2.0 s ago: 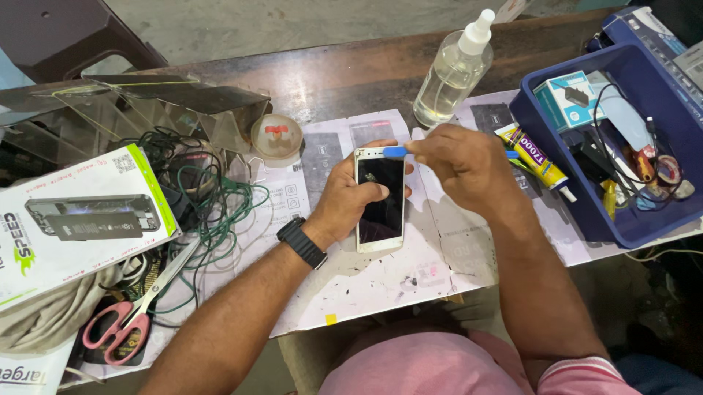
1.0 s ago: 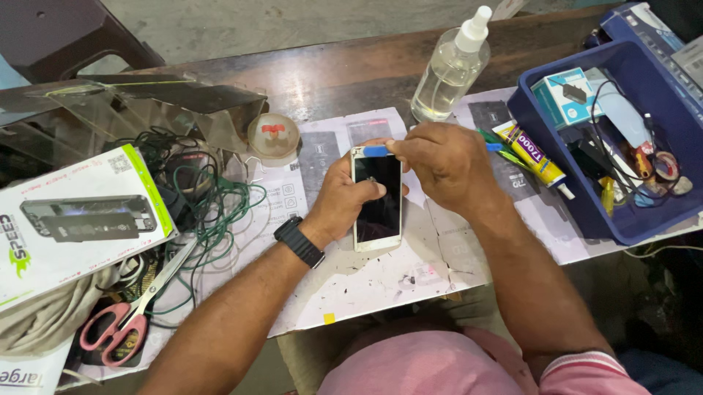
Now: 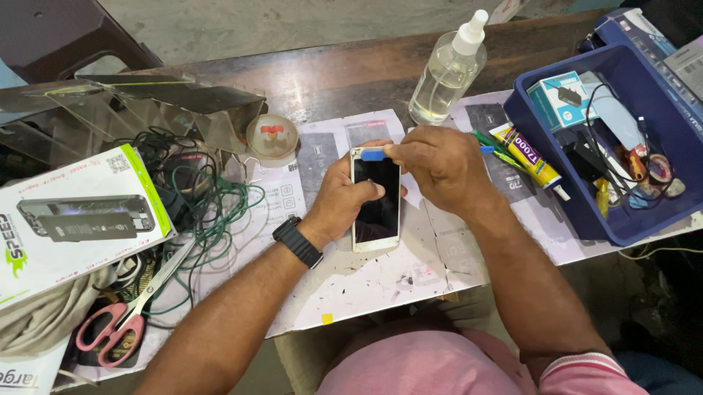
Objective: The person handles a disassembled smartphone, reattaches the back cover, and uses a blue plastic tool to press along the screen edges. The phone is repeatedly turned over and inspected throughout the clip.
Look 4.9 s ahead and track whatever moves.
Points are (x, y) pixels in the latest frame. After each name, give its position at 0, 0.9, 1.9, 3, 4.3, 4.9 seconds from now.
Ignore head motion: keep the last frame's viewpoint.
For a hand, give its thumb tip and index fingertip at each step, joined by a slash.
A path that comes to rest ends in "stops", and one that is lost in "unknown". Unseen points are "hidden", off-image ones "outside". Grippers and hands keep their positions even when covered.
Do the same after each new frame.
blue plastic brush tool: (427, 153) (430, 152) (439, 150) (420, 156) (432, 150) (419, 224)
left hand: (377, 193)/(391, 146) (376, 192)/(391, 144) (375, 193)/(389, 147) (376, 193)/(390, 146) (372, 161)/(390, 150) (349, 145)/(384, 143)
right hand: (402, 157)/(391, 149) (406, 158)/(395, 151) (410, 151)/(399, 143) (397, 162)/(387, 155) (406, 149)/(396, 143) (409, 237)/(384, 235)

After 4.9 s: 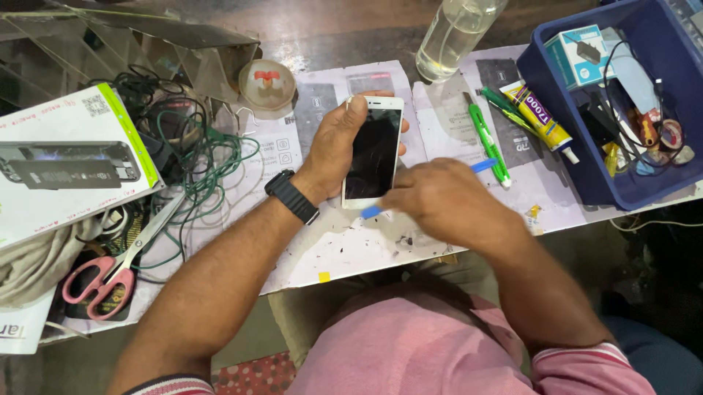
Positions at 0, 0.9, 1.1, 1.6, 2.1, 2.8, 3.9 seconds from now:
white smartphone: (372, 153) (372, 154) (373, 153) (372, 155) (379, 153) (393, 169) (393, 177)
blue plastic brush tool: (429, 188) (525, 113) stops
left hand: (356, 96)/(393, 98) (365, 116)/(379, 118) (366, 141)/(382, 122) (365, 144)/(384, 124) (381, 135)/(372, 102) (395, 136)/(380, 112) (390, 153)/(379, 126)
right hand: (415, 202)/(388, 199) (388, 173)/(390, 168) (392, 173)/(394, 169) (390, 174)/(404, 172) (405, 149)/(407, 162) (409, 140)/(413, 145) (520, 103)/(523, 106)

